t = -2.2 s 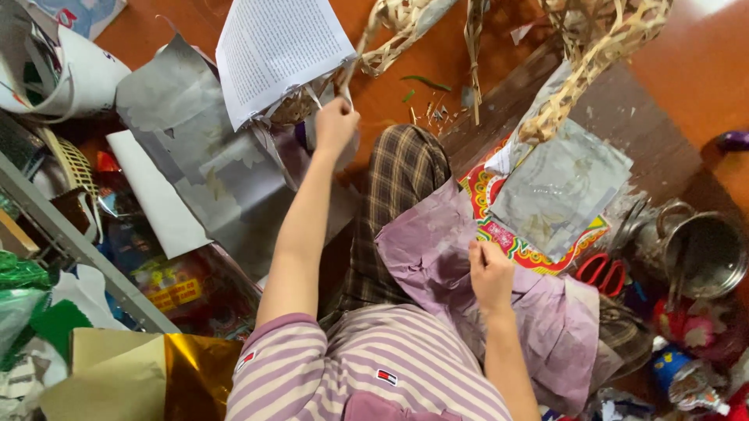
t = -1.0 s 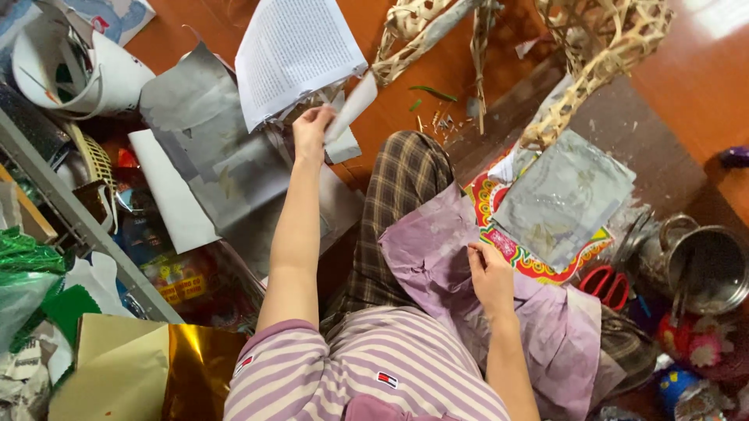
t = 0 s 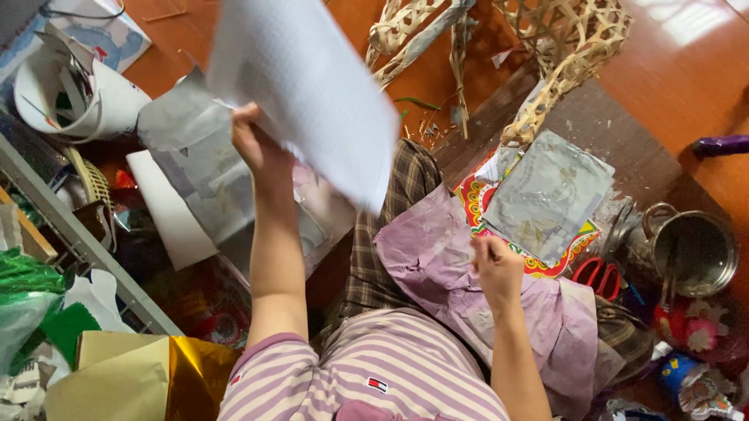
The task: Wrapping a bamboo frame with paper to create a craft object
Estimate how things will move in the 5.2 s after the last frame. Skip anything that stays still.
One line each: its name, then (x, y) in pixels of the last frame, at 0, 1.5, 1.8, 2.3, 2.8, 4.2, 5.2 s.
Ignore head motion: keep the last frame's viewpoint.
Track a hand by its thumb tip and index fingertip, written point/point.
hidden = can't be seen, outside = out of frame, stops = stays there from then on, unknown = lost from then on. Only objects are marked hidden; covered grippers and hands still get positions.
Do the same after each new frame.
bundle of printed pages: (307, 94) (397, 222) (369, 162) (217, 99) (226, 53) (303, 52) (303, 52)
single printed paper sheet: hidden (403, 259) (418, 246) (632, 255) (599, 254) (568, 187) (545, 211)
left hand: (257, 103)/(260, 111) (353, 176)/(354, 155) (342, 179)/(341, 167) (199, 133)/(186, 109) (224, 112)/(215, 105) (538, 74)/(535, 77) (584, 145)/(569, 136)
right hand: (474, 238)/(468, 251) (371, 314)/(353, 300) (469, 291)/(470, 283) (656, 305)/(643, 272) (642, 299)/(620, 265) (580, 212)/(597, 205) (560, 153)/(605, 139)

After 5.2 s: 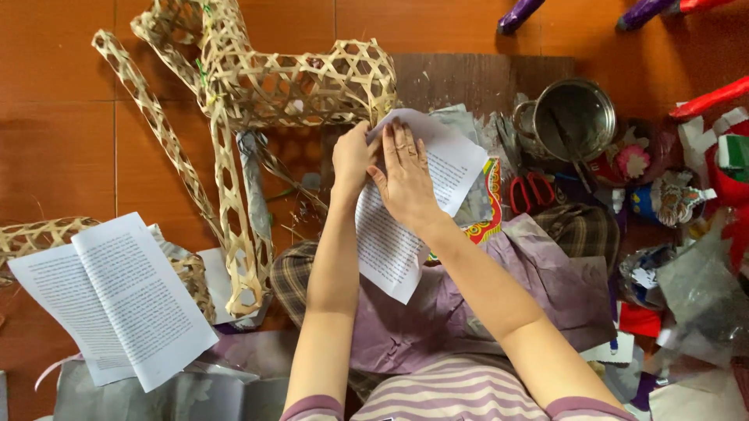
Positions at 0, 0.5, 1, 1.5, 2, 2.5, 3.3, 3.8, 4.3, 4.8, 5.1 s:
woven bamboo horse frame: (269, 89) (267, 82) (266, 82) (267, 77) (283, 89) (288, 89) (293, 96) (294, 102) (296, 98) (290, 101) (293, 103)
single printed paper sheet: (410, 205) (407, 202) (389, 213) (387, 210) (392, 202) (395, 187) (403, 193) (396, 186) (395, 182) (397, 181) (399, 176)
left hand: (385, 136)/(373, 136) (382, 107)/(372, 110) (376, 107)/(377, 107) (358, 102)/(363, 106) (395, 168)/(374, 150) (408, 172)/(395, 162) (403, 173)/(402, 178) (395, 189)/(420, 198) (392, 193)/(401, 190) (416, 208)/(409, 191) (417, 209)/(404, 186)
right hand: (369, 168)/(386, 128) (368, 160)/(386, 118) (372, 139)/(389, 104) (365, 135)/(400, 103) (401, 130)/(405, 123) (423, 179)/(425, 162) (418, 220)/(407, 236) (409, 224)/(399, 197) (388, 232)/(396, 196) (406, 260)/(387, 252) (400, 242)/(394, 239)

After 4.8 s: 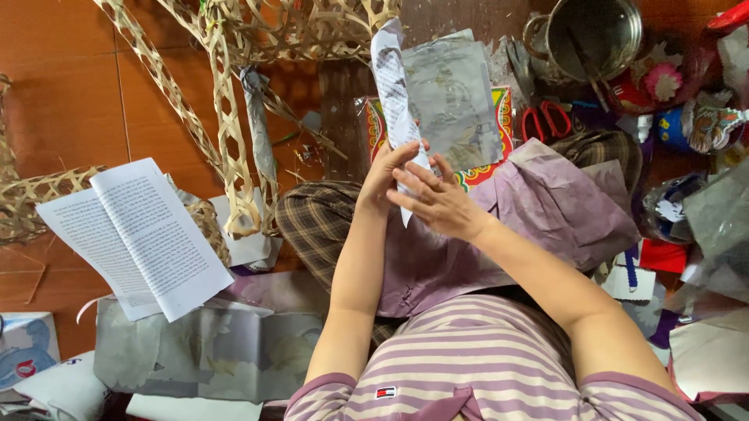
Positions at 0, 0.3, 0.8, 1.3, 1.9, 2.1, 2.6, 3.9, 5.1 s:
woven bamboo horse frame: (275, 26) (276, 26) (273, 21) (276, 28) (280, 41) (276, 43) (259, 41) (247, 17) (250, 24)
single printed paper sheet: (398, 115) (398, 107) (392, 94) (394, 100) (389, 102) (383, 100) (356, 105) (383, 96) hidden
grey patterned paper sheet: (451, 99) (451, 99) (451, 99) (451, 99) (451, 99) (451, 99) (451, 99) (444, 105) (370, 85)
left hand: (419, 145)/(413, 127) (420, 146)/(408, 122) (371, 130)/(403, 119) (408, 138)/(402, 128) (398, 139)/(398, 132) (394, 138)/(392, 130) (368, 143)/(372, 125) (377, 119)/(405, 122) (413, 154)/(410, 131)
right hand: (408, 200)/(387, 192) (398, 180)/(393, 176) (396, 146)/(416, 141) (409, 184)/(413, 133) (395, 171)/(394, 142) (395, 161)/(390, 140) (434, 191)/(420, 171) (460, 155)/(455, 151) outside

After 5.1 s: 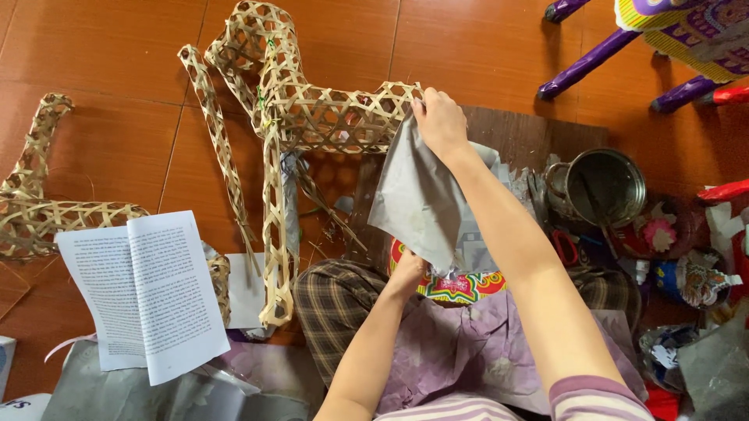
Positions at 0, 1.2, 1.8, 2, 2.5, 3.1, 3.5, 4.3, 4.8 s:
woven bamboo horse frame: (318, 119) (325, 120) (320, 129) (310, 130) (311, 129) (318, 120) (331, 129) (330, 120) (328, 119)
single printed paper sheet: hidden (437, 263) (424, 283) (417, 280) (418, 284) (424, 277) (431, 290) (428, 285) (426, 286)
grey patterned paper sheet: (415, 193) (416, 188) (395, 202) (385, 202) (409, 194) (423, 196) (430, 220) (432, 200) (431, 200)
left hand: (438, 258)/(437, 236) (424, 238)/(419, 218) (356, 213)/(329, 199) (412, 191)/(399, 164) (432, 196)/(395, 160) (445, 184)/(414, 155) (447, 194)/(437, 180) (446, 191)/(432, 180) (446, 192)/(430, 177)
right hand: (415, 103)/(427, 109) (392, 173)/(432, 137) (384, 187)/(426, 154) (400, 181)/(422, 153) (442, 178)/(427, 185) (458, 184)/(446, 173) (409, 177)/(421, 143) (452, 215)/(458, 215) (450, 208)/(458, 208)

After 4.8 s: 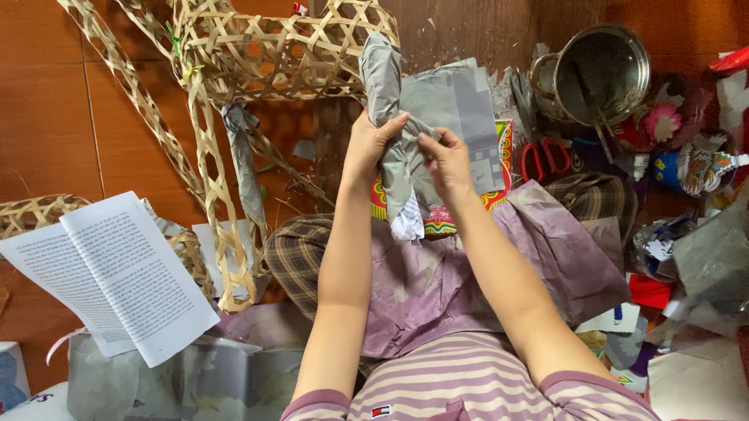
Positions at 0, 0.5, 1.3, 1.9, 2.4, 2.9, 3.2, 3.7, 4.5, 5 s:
woven bamboo horse frame: (258, 56) (260, 56) (269, 71) (251, 64) (192, 31) stops
single printed paper sheet: (407, 220) (404, 225) (402, 213) (363, 182) (329, 154) stops
grey patterned paper sheet: (393, 129) (386, 116) (374, 110) (366, 100) (326, 88) stops
grey patterned paper sheet: (451, 123) (451, 123) (451, 123) (451, 123) (451, 123) (444, 138) (438, 139) (438, 137) (426, 137) (425, 139)
wooden glue sticks: (594, 113) (594, 113) (594, 113) (594, 113) (594, 113) (594, 113) (572, 93) (572, 104) (416, 180) (457, 177)
left hand: (409, 117)/(392, 104) (353, 101)/(379, 97) (402, 179)/(397, 169) (373, 147)/(373, 142) (281, 127)/(255, 120) (410, 174)/(407, 169) (399, 166)/(398, 162) (399, 167)/(397, 163) (400, 164)/(400, 169) (407, 169)/(399, 170)
right hand: (418, 133)/(428, 132) (379, 149)/(375, 134) (360, 135)/(376, 87) (361, 147)/(365, 112) (409, 190)/(414, 155) (412, 180)/(413, 151) (525, 126)/(528, 113) (583, 147)/(572, 145) (448, 230)/(442, 201) (479, 223)/(478, 211)

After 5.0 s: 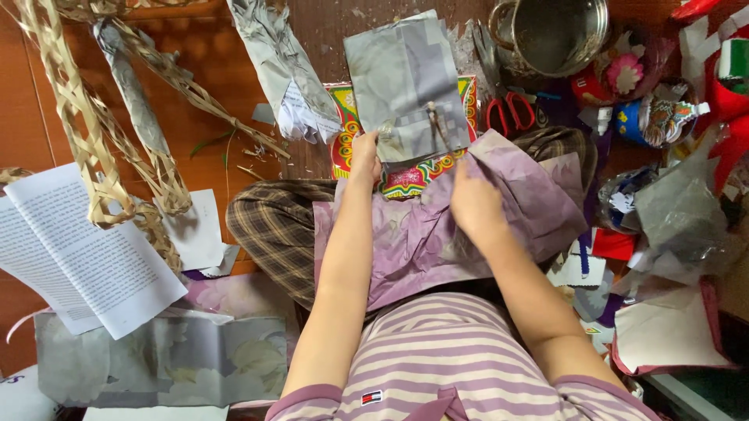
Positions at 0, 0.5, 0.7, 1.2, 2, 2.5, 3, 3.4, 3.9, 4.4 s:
woven bamboo horse frame: (105, 6) (105, 6) (105, 6) (105, 6) (105, 6) (105, 6) (105, 6) (105, 6) (15, 3) outside
single printed paper sheet: (298, 117) (298, 117) (298, 117) (298, 117) (298, 117) (298, 117) (298, 117) (298, 117) (315, 86) outside
grey patterned paper sheet: (267, 53) (267, 53) (267, 53) (267, 53) (267, 53) (267, 53) (267, 53) (267, 53) (222, 21) outside
grey patterned paper sheet: (405, 91) (405, 85) (404, 83) (412, 84) (410, 83) (412, 84) (403, 77) (401, 79) (465, 86) (469, 151)
wooden glue sticks: (441, 134) (391, 75) (407, 85) (388, 71) (429, 169) (489, 46) (550, 51) stops
left hand: (386, 126)/(378, 128) (379, 131)/(378, 130) (373, 128)/(375, 127) (377, 131)/(379, 131) (381, 129)/(382, 127) (381, 126)/(382, 124) (388, 108)/(390, 109) (404, 104)/(404, 119) (96, 145)/(137, 162) outside
right hand: (465, 184)/(463, 170) (411, 113)/(404, 102) (423, 119)/(419, 114) (400, 108)/(395, 97) (438, 206)/(435, 188) (475, 73)/(479, 59) (567, 65)/(551, 44) (426, 109)/(418, 107) (539, 103)/(538, 88) (534, 161)/(518, 140)

